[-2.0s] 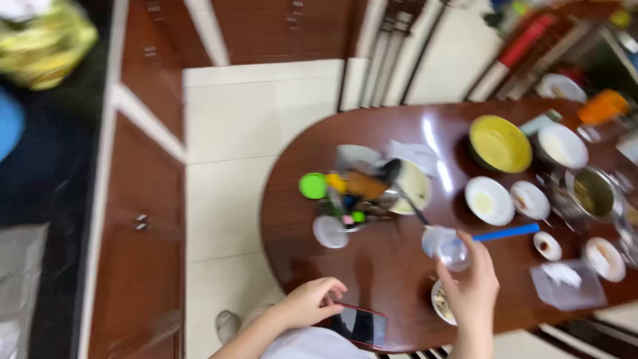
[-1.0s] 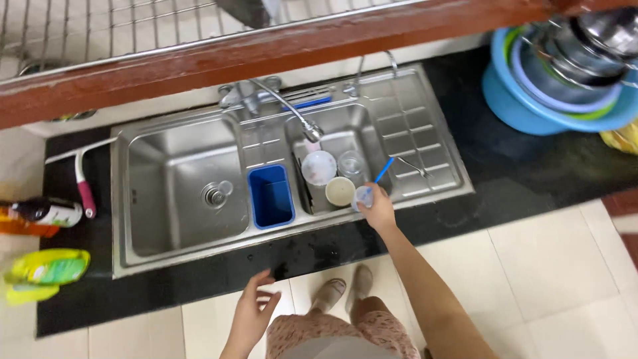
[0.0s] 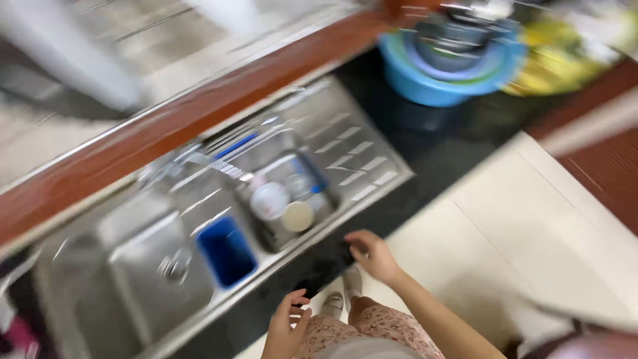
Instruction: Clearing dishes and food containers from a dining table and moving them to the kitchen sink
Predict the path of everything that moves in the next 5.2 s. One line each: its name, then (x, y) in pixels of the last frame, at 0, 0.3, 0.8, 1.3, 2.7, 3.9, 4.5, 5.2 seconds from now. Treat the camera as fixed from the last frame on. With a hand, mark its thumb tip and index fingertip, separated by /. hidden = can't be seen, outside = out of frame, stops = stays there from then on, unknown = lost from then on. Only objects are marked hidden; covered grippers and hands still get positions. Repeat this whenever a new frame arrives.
cream bowl with sauce residue: outside outside outside outside outside outside (320, 242) (278, 207)
pair of black chopsticks: outside outside outside outside outside outside (411, 275) (388, 174)
left hand: (307, 310)/(305, 292) (378, 288)/(377, 287) outside outside outside outside (311, 270)/(301, 249) (282, 220)/(275, 220)
right hand: (354, 248)/(346, 239) (452, 344)/(458, 334) outside outside outside outside (449, 275)/(434, 282) (421, 164)/(409, 172)

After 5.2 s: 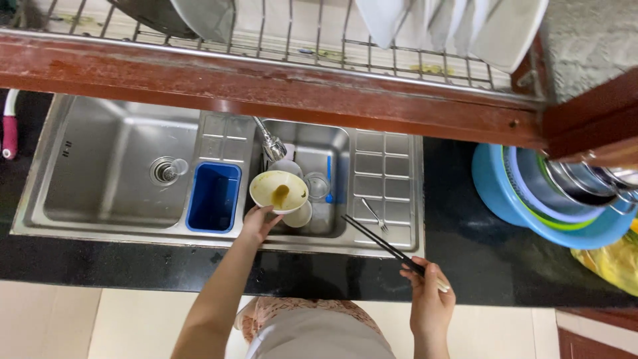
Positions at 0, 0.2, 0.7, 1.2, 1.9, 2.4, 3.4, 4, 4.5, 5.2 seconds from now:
cream bowl with sauce residue: (278, 191) (279, 183) (282, 177) stops
pair of black chopsticks: (395, 252) (380, 248) (333, 224) (322, 228) hidden hidden hidden hidden hidden hidden
left hand: (273, 206)/(268, 199) (277, 196)/(270, 193) (281, 188)/(274, 191) (283, 206)/(283, 208) outside outside outside outside outside outside
right hand: (433, 267)/(416, 264) (409, 254)/(394, 255) (339, 227)/(336, 224) (319, 253)/(319, 248) outside outside outside outside outside outside

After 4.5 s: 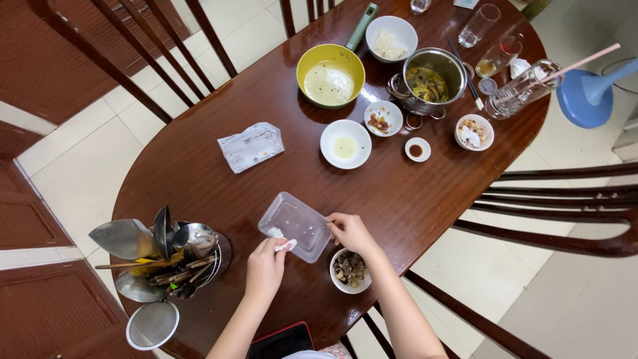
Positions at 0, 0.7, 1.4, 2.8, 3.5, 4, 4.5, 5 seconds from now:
crumpled white tissue: (282, 240) (273, 255) (276, 272) (273, 280) (273, 289) (295, 300) (263, 335) outside
white bowl with oil residue: (345, 144) (346, 144) (305, 214) (293, 219) stops
small white scraps bowl: (475, 133) (475, 133) (475, 133) (475, 133) (470, 135) (443, 177) (274, 259) outside
left hand: (287, 246)/(286, 245) (264, 264)/(266, 258) (257, 284)/(264, 275) (273, 283)/(275, 273) (275, 287)/(275, 280) (290, 303)/(297, 299) outside outside
right hand: (329, 225)/(323, 228) (354, 164)/(353, 157) (330, 220)/(318, 209) (415, 162)/(440, 157) (465, 149)/(471, 146) (441, 200)/(452, 192) (277, 275)/(275, 204) outside

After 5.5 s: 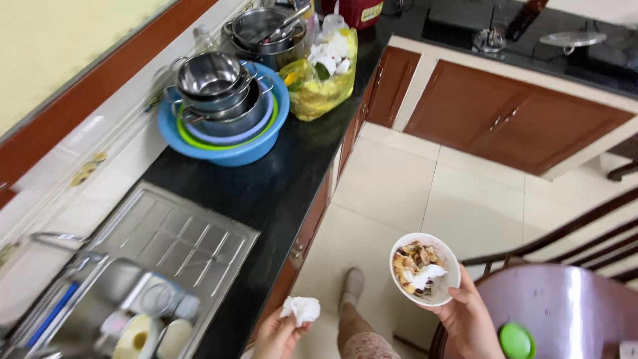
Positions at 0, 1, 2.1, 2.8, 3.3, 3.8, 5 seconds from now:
crumpled white tissue: (301, 309) (318, 66) hidden outside (328, 160) (359, 176) (310, 183)
small white scraps bowl: (425, 269) (408, 51) outside outside (325, 126) (305, 132) (304, 135)
clear plastic bag: hidden hidden hidden outside (303, 128) (348, 162) (277, 172)
left hand: (296, 316)/(298, 304) (313, 65)/(314, 65) (310, 58)/(311, 59) outside (321, 164)/(319, 161) (352, 177)/(352, 176) (294, 167)/(293, 178)
right hand: (449, 290)/(438, 258) (424, 58)/(415, 59) outside outside/(366, 14) (334, 122)/(325, 124) (313, 131)/(308, 129) (282, 178)/(274, 176)

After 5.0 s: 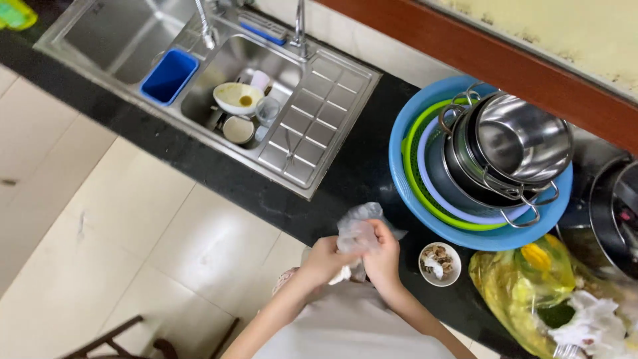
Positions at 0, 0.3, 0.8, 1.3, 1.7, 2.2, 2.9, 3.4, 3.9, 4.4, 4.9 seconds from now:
crumpled white tissue: (341, 273) (300, 231) (297, 227) (323, 232) hidden hidden (366, 242) (359, 237) (358, 235) (401, 243) (380, 235)
small white scraps bowl: (440, 264) (440, 264) (440, 264) (440, 264) (440, 264) (440, 264) (439, 260) (394, 249) (398, 233) (393, 236) (395, 238)
clear plastic bag: (363, 229) (337, 229) (350, 232) (363, 231) (368, 235) (372, 230) (389, 245) (375, 236) (372, 233) (364, 228) (364, 228)
left hand: (362, 255)/(355, 250) (311, 215)/(313, 217) (321, 189)/(321, 210) (355, 219)/(354, 207) (350, 228)/(348, 229) (343, 230)/(366, 209) (376, 242)/(376, 233) (364, 245)/(364, 227) (364, 239)/(360, 226) (402, 244)/(410, 241) (372, 243)/(377, 236)
right hand: (358, 234)/(360, 225) (371, 232)/(370, 225) (392, 236)/(380, 236) (357, 249)/(370, 232) (361, 255)/(367, 224) (366, 266)/(360, 244) (439, 278)/(445, 277) (387, 270)/(411, 250) (394, 253)/(418, 237) (391, 260)/(412, 241) (393, 260)/(416, 239)

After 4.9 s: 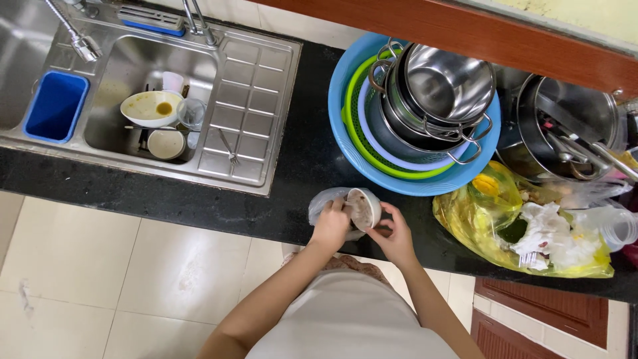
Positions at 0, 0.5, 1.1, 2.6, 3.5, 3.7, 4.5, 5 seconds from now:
small white scraps bowl: (363, 209) (365, 214) (370, 210) (184, 181) (168, 145) (146, 144) hidden hidden
left hand: (342, 220)/(345, 212) (347, 217)/(348, 216) (336, 216)/(336, 218) (111, 326)/(122, 317) outside outside outside outside
right hand: (367, 230)/(381, 203) (369, 235)/(385, 209) (374, 230)/(389, 204) (196, 193)/(206, 169) (173, 143)/(183, 143) (156, 132)/(159, 134) outside outside

